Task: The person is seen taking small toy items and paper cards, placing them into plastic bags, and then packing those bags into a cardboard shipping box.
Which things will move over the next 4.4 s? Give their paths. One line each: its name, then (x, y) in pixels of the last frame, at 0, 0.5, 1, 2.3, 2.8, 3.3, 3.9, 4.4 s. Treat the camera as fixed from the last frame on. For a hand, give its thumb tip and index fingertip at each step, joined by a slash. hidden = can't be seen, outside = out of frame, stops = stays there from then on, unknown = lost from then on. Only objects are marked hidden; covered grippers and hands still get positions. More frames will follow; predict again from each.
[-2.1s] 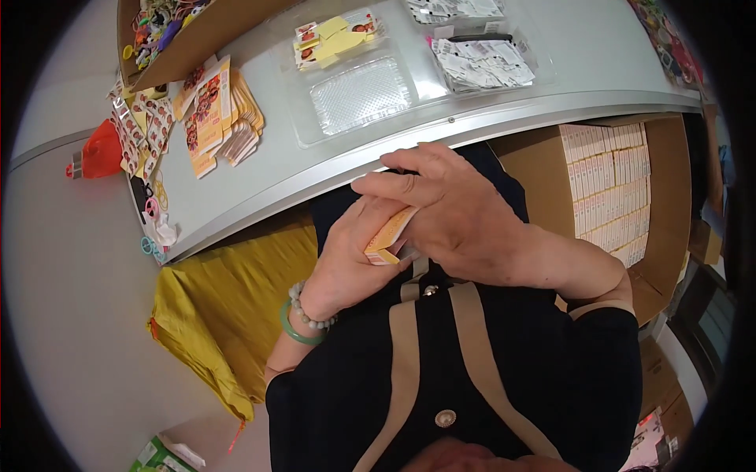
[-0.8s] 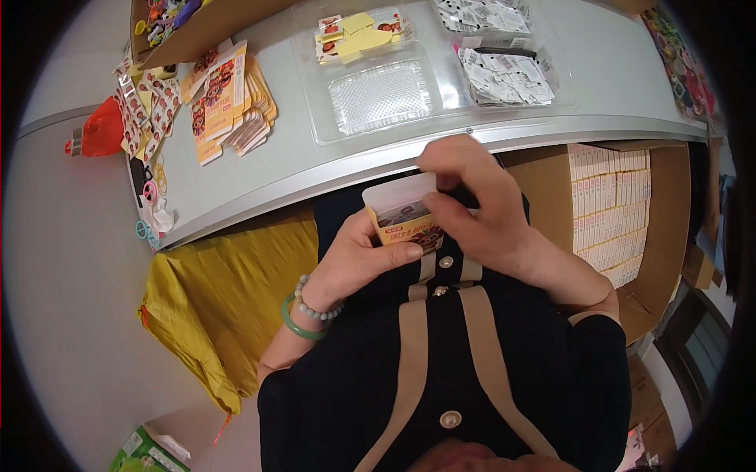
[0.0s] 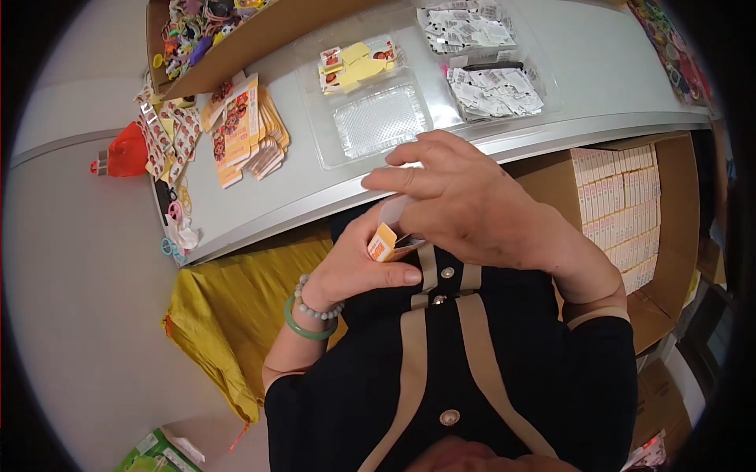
small orange printed carton: (392, 236) (368, 227) (380, 240) (408, 247) (390, 244) (359, 239) (353, 262) (357, 213)
left hand: (418, 283)/(423, 208) (410, 262)/(382, 174) (421, 270)/(403, 188) (428, 285)/(439, 226) (425, 291)/(424, 207) (397, 274)/(377, 187) (366, 252)/(335, 174) (384, 253)/(358, 163)
right hand: (422, 228)/(412, 222) (411, 222)/(406, 210) (411, 237)/(404, 222) (438, 227)/(415, 214) (423, 229)/(410, 220) (408, 243)/(412, 232) (399, 274)/(411, 267) (399, 233)/(383, 217)

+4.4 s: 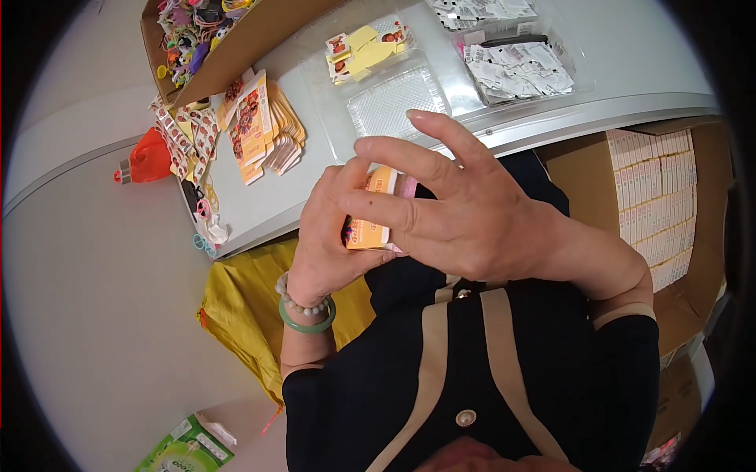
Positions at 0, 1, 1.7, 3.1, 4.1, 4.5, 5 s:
small orange printed carton: (373, 212) (403, 214) (408, 225) (413, 233) (421, 238) (423, 241) (651, 83)
left hand: (406, 249)/(373, 157) (435, 260)/(427, 177) (438, 256)/(444, 209) (383, 217)/(408, 198) (405, 229)/(410, 203) (402, 232)/(406, 214) (279, 152)/(256, 140)
right hand: (416, 234)/(397, 219) (451, 211)/(437, 206) (443, 232)/(429, 222) (434, 227)/(413, 208) (434, 217)/(428, 207) (430, 226)/(414, 208) (661, 64)/(653, 29)

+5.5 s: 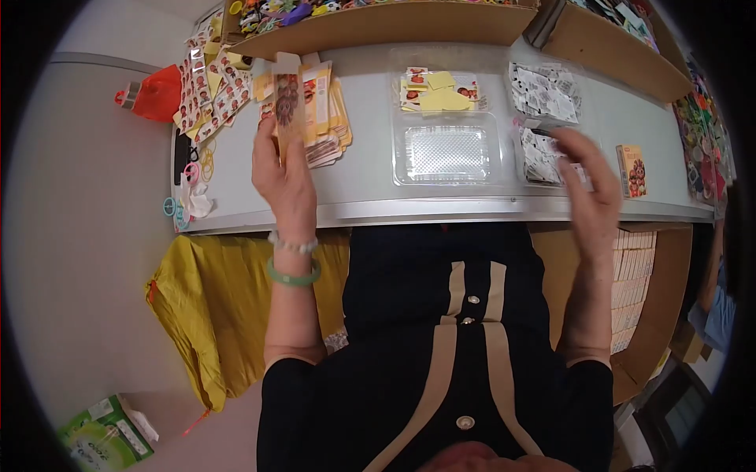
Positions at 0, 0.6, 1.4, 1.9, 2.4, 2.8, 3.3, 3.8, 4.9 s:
small orange printed carton: (287, 104) (415, 235) (433, 243) (437, 243) (441, 251) (446, 254) (458, 258) (454, 257) (456, 216)
left hand: (298, 137)/(278, 122) (416, 261)/(442, 218) (439, 249)/(438, 221) (422, 247)/(421, 217) (419, 245)/(406, 223) (434, 250)/(422, 222) (452, 258)/(450, 218) (446, 258)/(447, 218) (460, 248)/(462, 205)
right hand: (564, 164)/(559, 133) (450, 223)/(425, 188) (451, 250)/(450, 225) (455, 246)/(452, 218) (459, 251)/(453, 230) (463, 241)/(462, 225) (466, 234)/(466, 225) (480, 250)/(463, 230) (483, 246)/(493, 225)

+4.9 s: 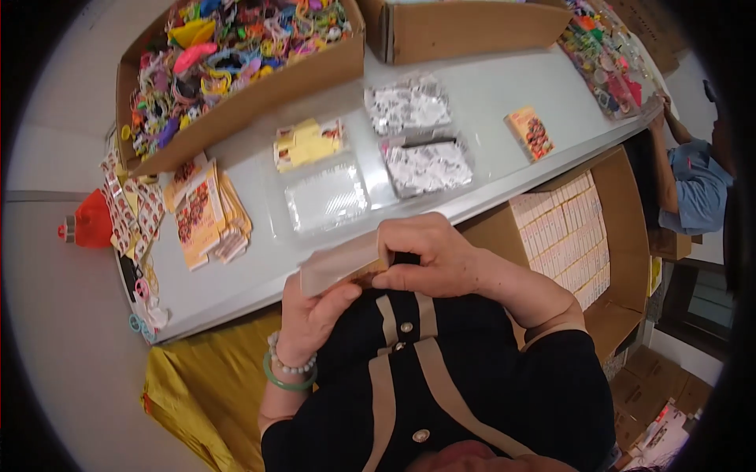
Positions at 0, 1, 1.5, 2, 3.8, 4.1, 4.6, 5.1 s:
small orange printed carton: (346, 269) (315, 208) (320, 203) (330, 195) (296, 210) (307, 207) (305, 205) (315, 208)
yellow string toy: hidden hidden hidden hidden hidden hidden (323, 16) (350, 19)
gray-green card packet: hidden hidden hidden hidden (291, 196) (301, 194) (300, 193) (309, 194)
left hand: (358, 296)/(352, 255) (309, 213)/(305, 185) (316, 211)/(312, 183) (330, 209)/(326, 178) (293, 217)/(296, 187) (302, 216)/(305, 189) (301, 214)/(303, 182) (311, 218)/(311, 185)
right hand: (381, 285)/(384, 262) (403, 29)/(386, 16) outside (398, 18)/(396, 12) (300, 84)/(267, 70) (334, 44)/(321, 38) (322, 5)/(331, 4) (333, 3)/outside

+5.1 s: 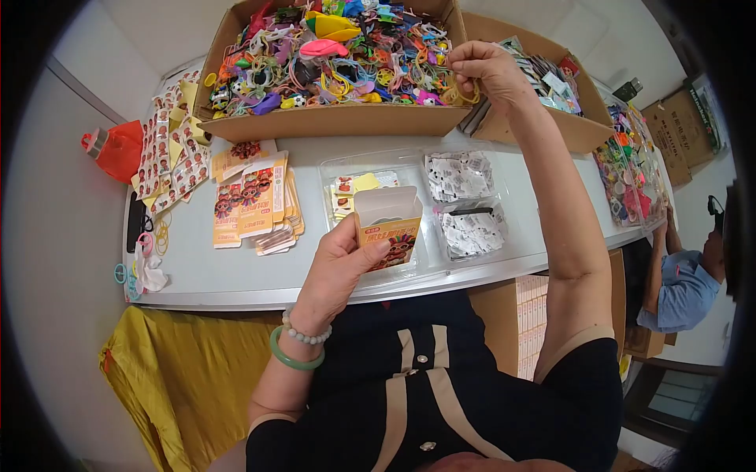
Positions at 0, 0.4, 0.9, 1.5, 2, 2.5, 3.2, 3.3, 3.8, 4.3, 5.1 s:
small orange printed carton: (390, 235) (390, 227) (388, 256) (400, 248) (394, 238) (403, 243) (411, 245) (410, 244) (388, 254) (336, 253) (332, 250)
yellow string toy: (458, 86) (428, 142) (381, 242) (407, 239) (392, 233) (406, 239) (411, 240) (410, 239) (386, 248) hidden hidden
small white sachet: hidden hidden hidden hidden hidden hidden (493, 217) (493, 213) (425, 222) (340, 235) (337, 227)
left hand: (388, 242)/(389, 213) (392, 236)/(395, 215) (396, 259)/(398, 237) (407, 267)/(407, 232) (396, 255)/(391, 219) (405, 261)/(402, 230) (408, 261)/(409, 232) (410, 261)/(411, 234) (395, 271)/(395, 242) (333, 267)/(326, 235) (333, 265)/(327, 234)
right hand: (451, 66)/(447, 61) (452, 94)/(426, 74) (400, 232)/(384, 209) (427, 234)/(428, 227) (493, 233)/(495, 220) (483, 225)/(484, 217) (496, 205)/(496, 205) (501, 204)/(500, 205) (414, 239)/(411, 228) (385, 195)/(383, 193) (394, 190)/(394, 188)

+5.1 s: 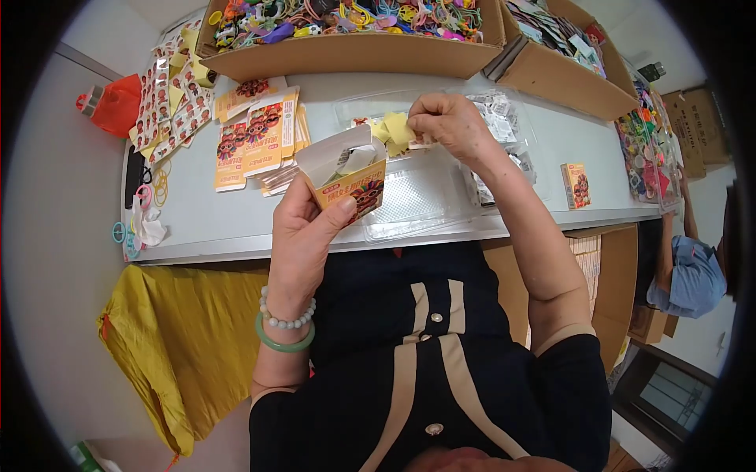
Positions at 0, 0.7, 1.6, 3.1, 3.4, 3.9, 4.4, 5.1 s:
small orange printed carton: (350, 183) (396, 192) (427, 228) (418, 287) (421, 286) (420, 290) (421, 293) (410, 282)
left hand: (351, 199)/(344, 166) (408, 205)/(407, 173) (432, 250)/(430, 213) (397, 263)/(414, 254) (412, 271)/(419, 255) (411, 269)/(413, 261) (409, 291)/(417, 263) (395, 278)/(398, 251)
right hand: (415, 128)/(414, 127) (440, 177)/(425, 172) (467, 239)/(451, 231) (433, 280)/(424, 260) (433, 275)/(430, 264) (432, 273)/(430, 268) (435, 282)/(431, 268) (423, 291)/(420, 249)

